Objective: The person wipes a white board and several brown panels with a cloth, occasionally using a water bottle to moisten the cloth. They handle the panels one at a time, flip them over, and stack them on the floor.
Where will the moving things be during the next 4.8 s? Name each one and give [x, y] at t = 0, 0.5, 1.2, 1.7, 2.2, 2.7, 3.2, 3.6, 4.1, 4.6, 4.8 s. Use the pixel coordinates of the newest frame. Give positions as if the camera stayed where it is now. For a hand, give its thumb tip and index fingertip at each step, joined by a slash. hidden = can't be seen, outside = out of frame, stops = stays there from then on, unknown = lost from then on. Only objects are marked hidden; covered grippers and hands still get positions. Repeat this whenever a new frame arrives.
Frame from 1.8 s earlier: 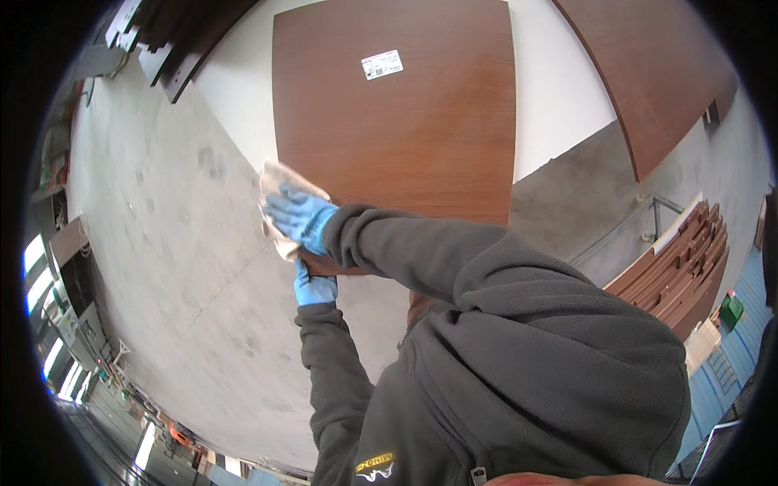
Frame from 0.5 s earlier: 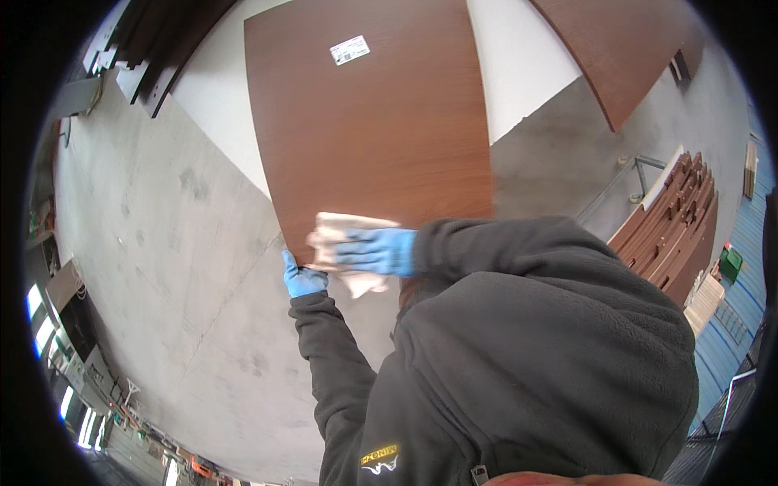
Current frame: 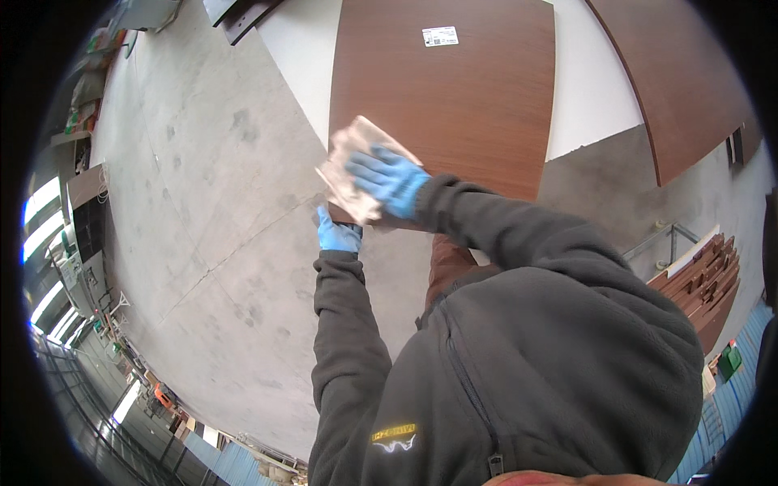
small brown wooden panel: [440, 103] [439, 105] [424, 97] [442, 33] hidden hidden hidden hidden hidden hidden hidden
beige wiping cloth: [362, 170] [483, 226] [603, 55] [610, 65] hidden hidden hidden hidden hidden hidden hidden
left hand: [317, 205]/[337, 192] [325, 204]/[337, 195] [268, 215]/[276, 198] [168, 313]/[172, 266] unknown
right hand: [373, 202]/[353, 177] [499, 246]/[481, 241] [598, 78]/[624, 62] [522, 108]/[475, 105] [700, 159]/[658, 113] [733, 237]/[725, 212] [753, 213]/[747, 195] [760, 211]/[759, 193] [764, 219]/[764, 206] [764, 252]/[761, 244] [765, 256]/[762, 248]

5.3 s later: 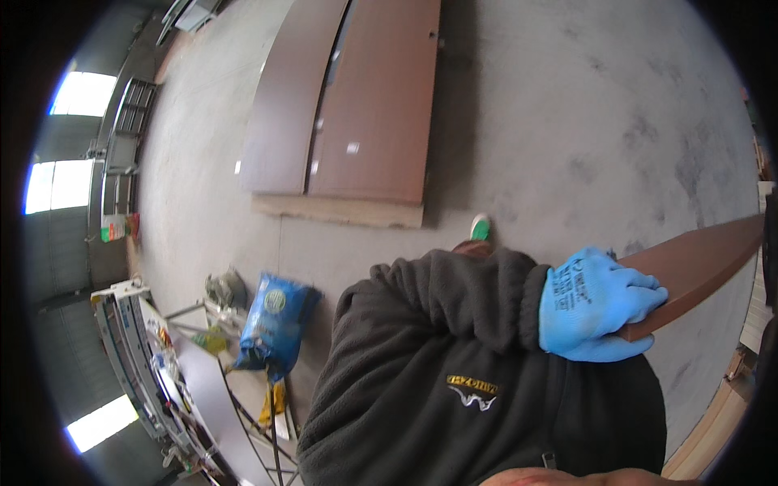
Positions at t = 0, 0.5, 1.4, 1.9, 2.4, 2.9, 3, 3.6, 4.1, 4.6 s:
small brown wooden panel: [687, 267] [660, 42] outside outside outside outside outside outside outside outside
left hand: [639, 344]/[660, 300] [634, 6]/outside outside outside outside outside outside outside outside outside
right hand: [619, 238]/[599, 227] [671, 93]/[657, 94] outside outside outside outside outside outside outside outside

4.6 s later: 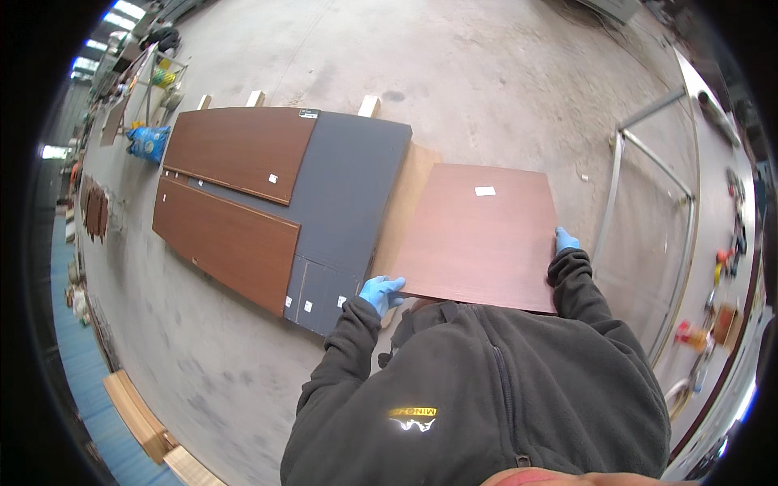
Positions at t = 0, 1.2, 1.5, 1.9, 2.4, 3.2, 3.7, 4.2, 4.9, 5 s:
small brown wooden panel: [480, 234] [376, 73] [377, 74] [360, 98] [364, 135] [374, 167] [370, 179] [367, 177] [353, 191] [353, 191]
left hand: [401, 278]/[401, 279] [455, 101]/[455, 103] [471, 65]/[473, 70] [436, 74]/[440, 79] [424, 103]/[427, 107] [423, 132]/[424, 137] [419, 143]/[422, 146] [417, 147]/[426, 148] [386, 66]/[385, 79] [387, 65]/[388, 73]
right hand: [555, 224]/[560, 238] [345, 42]/[359, 39] [338, 56]/[348, 52] [324, 85]/[331, 84] [327, 124]/[331, 123] [332, 154]/[334, 155] [335, 162]/[329, 163] [349, 136]/[338, 144] [364, 48]/[362, 53] [366, 43]/[365, 46]

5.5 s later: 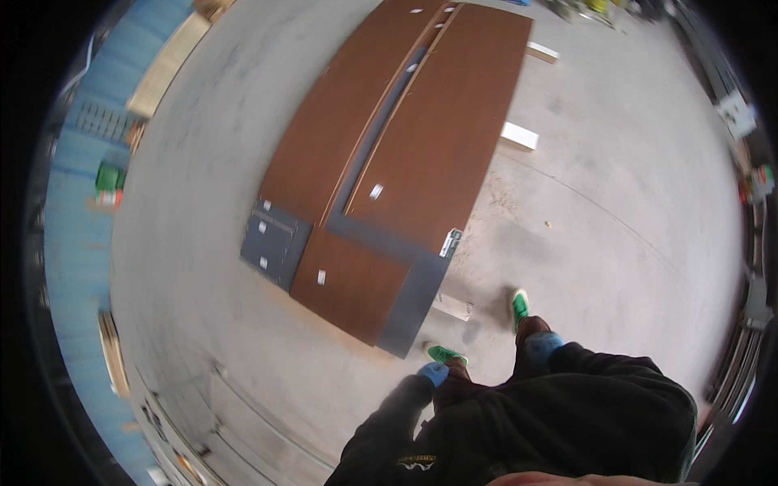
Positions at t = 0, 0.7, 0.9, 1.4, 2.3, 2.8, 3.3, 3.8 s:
left hand: [448, 364]/[443, 367] [509, 261]/[498, 264] [519, 173]/[511, 174] [547, 59]/[547, 63] outside outside outside outside
right hand: [526, 350]/[530, 350] [630, 232]/[631, 239] [637, 193]/[637, 200] [638, 127]/[640, 132] [621, 39]/[624, 43] outside outside outside

